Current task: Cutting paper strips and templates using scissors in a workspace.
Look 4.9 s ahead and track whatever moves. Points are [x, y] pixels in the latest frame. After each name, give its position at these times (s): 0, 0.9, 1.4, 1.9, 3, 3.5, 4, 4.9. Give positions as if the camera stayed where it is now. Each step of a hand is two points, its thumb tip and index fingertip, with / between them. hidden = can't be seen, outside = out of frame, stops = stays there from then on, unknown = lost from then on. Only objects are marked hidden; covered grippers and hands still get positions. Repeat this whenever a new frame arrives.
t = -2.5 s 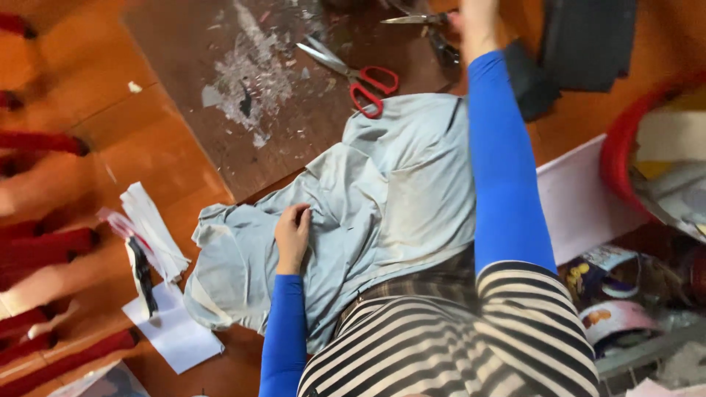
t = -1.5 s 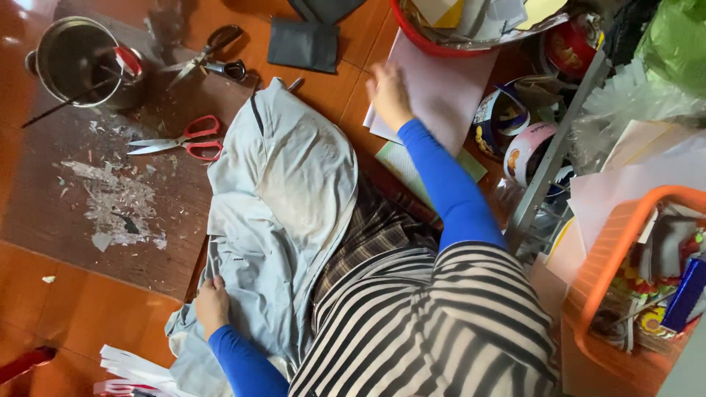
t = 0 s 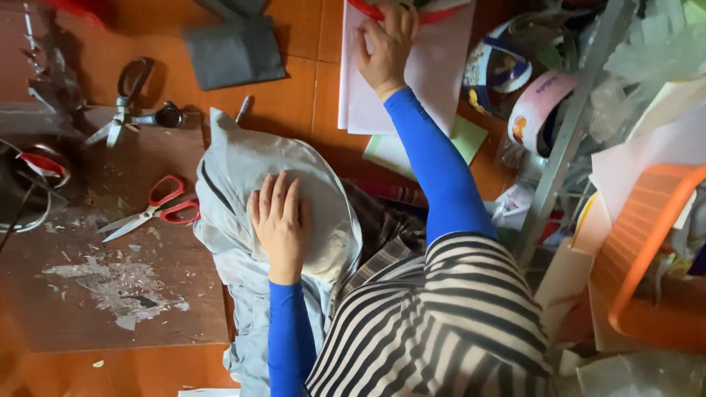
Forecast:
pink round tin of paper cutouts: [544, 112] [544, 112] [544, 112] [544, 112] [522, 121] [514, 132] [239, 71] [169, 41]
dark blue paper strip: [502, 61] [500, 87] [468, 74] [329, 5] hidden outside stops
small folded black sheet: [234, 53] [234, 53] [234, 53] [234, 53] [234, 53] [234, 53] [234, 53] [266, 30]
red plastic basin of paper: [414, 7] [411, 30] stops
left hand: [303, 197]/[295, 180] [301, 199]/[296, 182] [301, 202]/[297, 183] [300, 200]/[295, 184] [293, 194]/[288, 177] [300, 193]/[295, 176] [297, 199]/[291, 181] [283, 204]/[280, 187]
right hand: [357, 28]/[363, 29] [451, 80]/[451, 75] [451, 92]/[453, 65] outside [499, 113]/[502, 94] [479, 118]/[475, 115] [277, 125]/[279, 124] [275, 37]/[278, 19]

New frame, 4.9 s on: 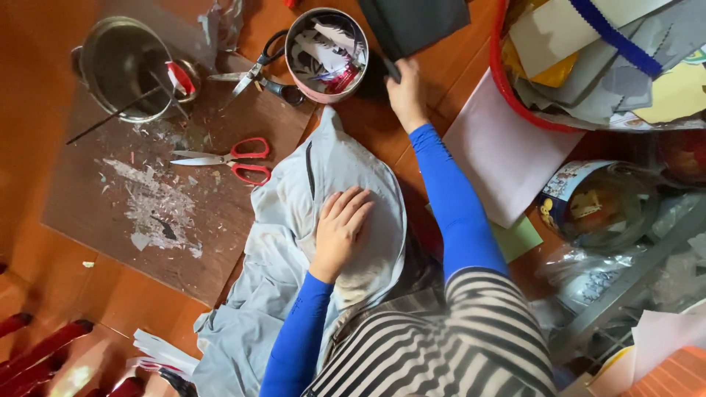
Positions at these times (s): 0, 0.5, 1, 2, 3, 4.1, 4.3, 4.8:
pink round tin of paper cutouts: [327, 54] [327, 54] [327, 54] [343, 62] [347, 48] stops
red round tin with yellow and pink cutouts: [684, 158] [684, 158] [684, 158] [684, 158] [684, 158] [646, 144] [618, 175] [424, 148]
large black sheets: [417, 22] [417, 22] [396, 24] [567, 91] stops

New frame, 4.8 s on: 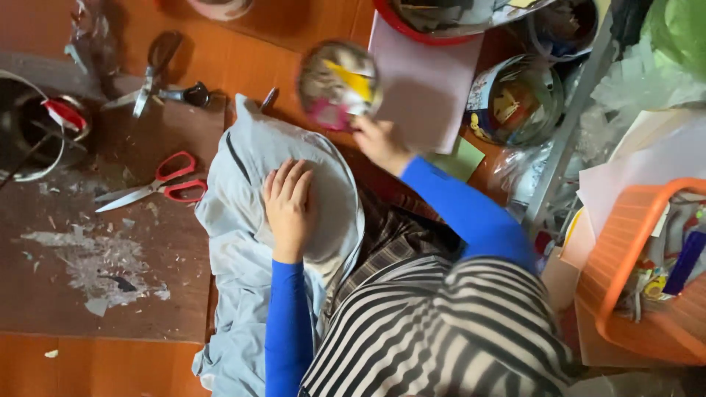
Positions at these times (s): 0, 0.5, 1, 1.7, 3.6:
red round tin with yellow and pink cutouts: [339, 85] [257, 15] outside stops
red plastic basin of paper: [452, 15] [452, 15] [452, 15] outside outside
left hand: [310, 187]/[310, 171] [300, 187]/[301, 173] [312, 196]/[313, 176] [381, 219]/[382, 200] [382, 203]/[381, 190]
right hand: [356, 130]/[355, 122] [283, 72]/[280, 31] [302, 103]/[293, 85] [382, 21]/[376, 9] unknown

